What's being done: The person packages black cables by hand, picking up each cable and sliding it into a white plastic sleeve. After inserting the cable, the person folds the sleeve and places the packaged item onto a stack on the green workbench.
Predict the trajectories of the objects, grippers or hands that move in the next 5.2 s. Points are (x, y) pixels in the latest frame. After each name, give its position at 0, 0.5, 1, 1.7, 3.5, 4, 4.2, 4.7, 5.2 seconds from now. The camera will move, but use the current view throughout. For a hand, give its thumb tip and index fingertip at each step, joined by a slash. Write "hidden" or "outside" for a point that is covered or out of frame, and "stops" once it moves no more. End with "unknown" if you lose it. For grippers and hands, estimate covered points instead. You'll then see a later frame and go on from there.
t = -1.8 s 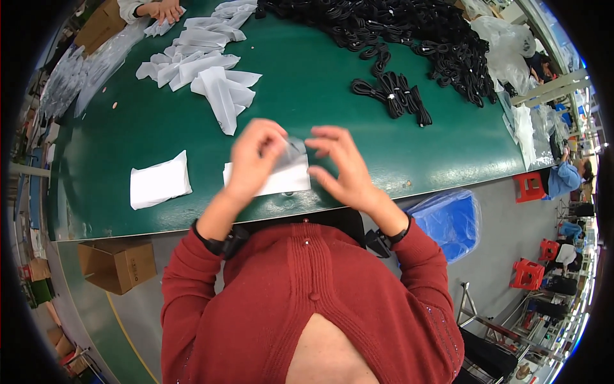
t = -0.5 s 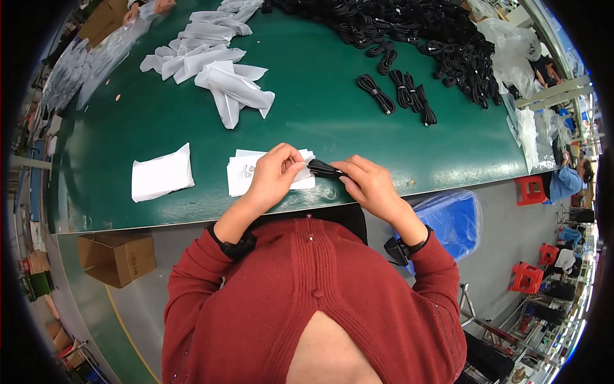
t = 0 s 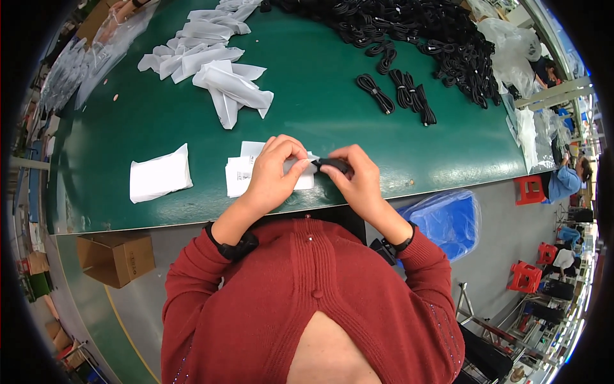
white plastic sleeve: (269, 156) (234, 73) (303, 64) stops
white plastic sleeve: hidden (271, 172) (263, 173) (264, 175) (249, 73) stops
white plastic sleeve: hidden hidden hidden hidden (264, 173) (267, 156) (294, 171) (262, 59) (262, 59)
coiled black cable: (375, 93) (373, 90) (344, 145) (332, 174) hidden hidden hidden hidden hidden
coiled black cable: (400, 88) (400, 88) (400, 88) (400, 88) (335, 175) (333, 174) (321, 170) hidden hidden
coiled black cable: (424, 105) (424, 105) (424, 105) (424, 105) (424, 105) (424, 105) (424, 105) (408, 105) (349, 147)
coiled black cable: (412, 91) (412, 91) (412, 91) (412, 91) (412, 91) (412, 91) (412, 91) (401, 90) (347, 78)
left hand: (305, 163)/(301, 159) (218, 64)/(219, 58) (303, 171)/(302, 167) (307, 173)/(306, 170) (299, 164)/(295, 162) (305, 172)/(303, 167) (302, 157)/(298, 154) (271, 126)/(268, 114) (301, 168)/(297, 165)
right hand: (324, 170)/(327, 153) (372, 101)/(380, 86) (358, 156)/(356, 146) (333, 180)/(329, 169) (357, 180)/(354, 175) (339, 177)/(338, 169) (322, 176)/(322, 162) (405, 118)/(412, 103) (367, 157)/(362, 146)

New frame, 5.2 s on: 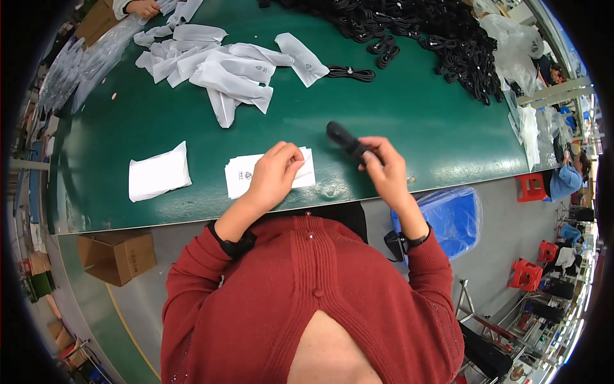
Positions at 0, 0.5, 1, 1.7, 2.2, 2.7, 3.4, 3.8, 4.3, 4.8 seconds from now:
pile of sleeved cables: (186, 57) (186, 57) (186, 57) (186, 57) (186, 57) (216, 59) (179, 40) (159, 40) (166, 44) (166, 44)
white plastic sleeve: (264, 172) (270, 153) (293, 166) (302, 172) (263, 90) hidden hidden hidden hidden hidden
coiled black cable: (349, 143) (337, 180) (329, 161) (312, 149) hidden hidden hidden hidden hidden hidden
bunch of coiled black cables: hidden hidden hidden hidden hidden hidden (365, 37) (362, 38) (343, 71) (345, 68)
left hand: (300, 165)/(297, 162) (309, 172)/(307, 168) (312, 161)/(308, 159) (303, 133)/(312, 134) (271, 91)/(260, 71) (278, 120)/(304, 95) (230, 61)/(243, 35) (213, 43)/(217, 19) (244, 143)/(242, 111) (279, 180)/(277, 163)
right hand: (368, 154)/(362, 142) (343, 176)/(338, 168) (325, 174)/(333, 152) (319, 156)/(322, 148) (332, 84)/(333, 71) (339, 79)/(350, 57) (348, 16)/(362, 5) (333, 36)/(340, 18) (330, 78)/(329, 54) (328, 83)/(317, 69)

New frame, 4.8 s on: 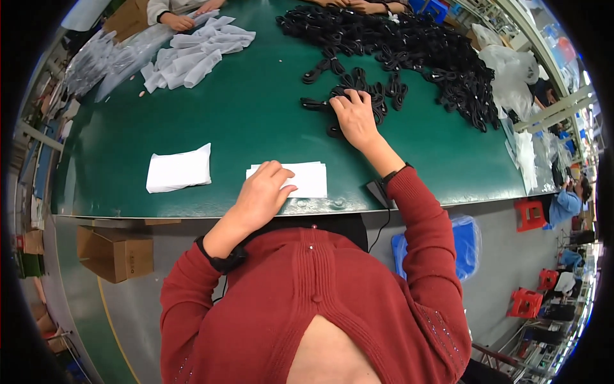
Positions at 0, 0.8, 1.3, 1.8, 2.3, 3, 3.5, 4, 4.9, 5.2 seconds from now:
white plastic sleeve: (296, 180) (284, 180) (292, 168) (294, 158) (310, 166) (274, 73) stops
white plastic sleeve: hidden hidden hidden hidden hidden (287, 179) (285, 181) (286, 156) (260, 86) (260, 86)
coiled black cable: (319, 104) (319, 104) (319, 104) (319, 104) (319, 104) (356, 130) (349, 172) (352, 169) hidden hidden
coiled black cable: hidden (349, 185) (344, 206) (339, 198) (336, 176) hidden hidden hidden hidden hidden
coiled black cable: hidden hidden hidden hidden hidden hidden hidden hidden (357, 107) (351, 147)
left hand: (293, 190)/(293, 174) (310, 178)/(307, 176) (316, 188)/(316, 185) (308, 183)/(307, 179) (310, 171)/(306, 168) (312, 174)/(313, 163) (312, 180)/(310, 175) (317, 177)/(316, 172) (291, 124)/(288, 112) (318, 183)/(317, 178)
right hand: (341, 108)/(333, 95) (366, 196)/(366, 186) (354, 202)/(349, 204) (347, 201)/(345, 194) (336, 184)/(338, 170) (361, 147)/(363, 137) (360, 190)/(357, 187) (338, 189)/(337, 174) (362, 116)/(368, 107) (360, 159)/(366, 150)

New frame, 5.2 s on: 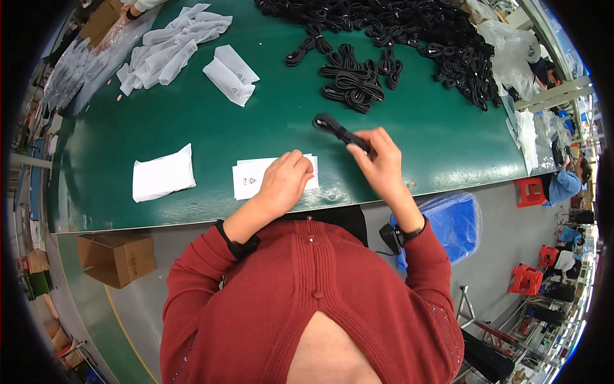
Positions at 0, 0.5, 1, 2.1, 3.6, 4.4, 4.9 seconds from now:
white plastic sleeve: (269, 176) (271, 177) (283, 175) (220, 109) stops
white plastic sleeve: hidden hidden hidden (271, 177) (247, 81) stops
white plastic sleeve: hidden hidden hidden hidden (286, 175) (265, 172) (267, 170)
coiled black cable: (342, 133) (338, 178) (330, 174) hidden hidden hidden hidden
coiled black cable: hidden hidden hidden hidden (370, 92) (345, 172) (336, 189)
left hand: (309, 174)/(307, 169) (306, 170)/(302, 167) (309, 169)/(306, 165) (306, 174)/(302, 170) (283, 135)/(279, 123) (309, 176)/(308, 173) (307, 178)/(306, 175)
right hand: (352, 146)/(358, 136) (352, 188)/(354, 177) (326, 180)/(333, 162) (351, 179)/(359, 170) (366, 96)/(373, 91) (358, 184)/(360, 179) (343, 191)/(346, 185)

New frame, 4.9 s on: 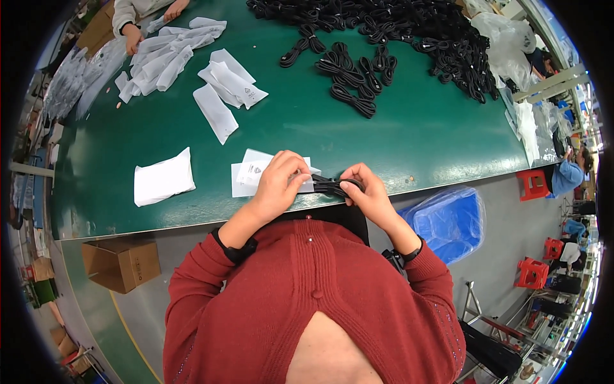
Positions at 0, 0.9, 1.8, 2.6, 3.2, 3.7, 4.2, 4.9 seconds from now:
white plastic wrapper: (164, 179) (164, 179) (164, 179) (164, 179) (164, 179) (164, 179) (164, 179) (219, 192)
white plastic sleeve: (264, 170) (262, 113) (224, 98) stops
white plastic sleeve: (244, 184) (244, 184) (262, 177) (262, 170) (282, 153) (294, 144) (252, 44) (252, 44)
coiled black cable: (352, 101) (352, 101) (332, 174) (331, 176) (332, 188) hidden hidden hidden
left hand: (305, 176)/(303, 173) (243, 84)/(254, 80) (297, 170)/(294, 168) (296, 174)/(296, 172) (305, 180)/(306, 179) (286, 122)/(286, 121) (153, 151)/(133, 141) (219, 180)/(200, 163)
right hand: (341, 189)/(344, 182) (331, 118)/(335, 100) (347, 181)/(345, 169) (344, 186)/(343, 172) (332, 189)/(331, 179) (320, 150)/(324, 130) (308, 147)/(305, 142) (238, 165)/(238, 148)

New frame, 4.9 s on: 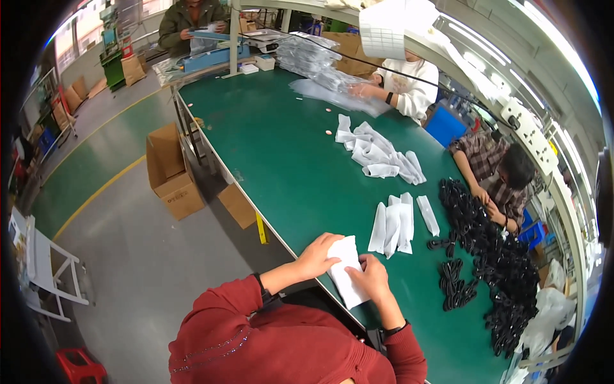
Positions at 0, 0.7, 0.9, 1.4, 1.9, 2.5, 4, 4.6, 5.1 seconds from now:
white plastic wrapper: (346, 271) (358, 268) (363, 272) (390, 284) (391, 291) (383, 300) (343, 196) (337, 195) (337, 195)
stack of white sleeves: hidden hidden hidden hidden hidden hidden (411, 315) (408, 291) (374, 291)
left hand: (336, 260)/(342, 240) (356, 257)/(372, 258) (362, 259)/(378, 264) (365, 266)/(372, 261) (370, 281)/(375, 269) (369, 279)/(374, 275) (361, 233)/(361, 206) (371, 290)/(383, 287) (354, 293)/(370, 282)
right hand: (354, 266)/(363, 258) (370, 270)/(378, 262) (380, 273)/(386, 268) (431, 290)/(433, 287) (416, 298)/(419, 298) (399, 313)/(402, 298) (416, 315)/(418, 306) (412, 303)/(417, 293) (437, 292)/(442, 281)

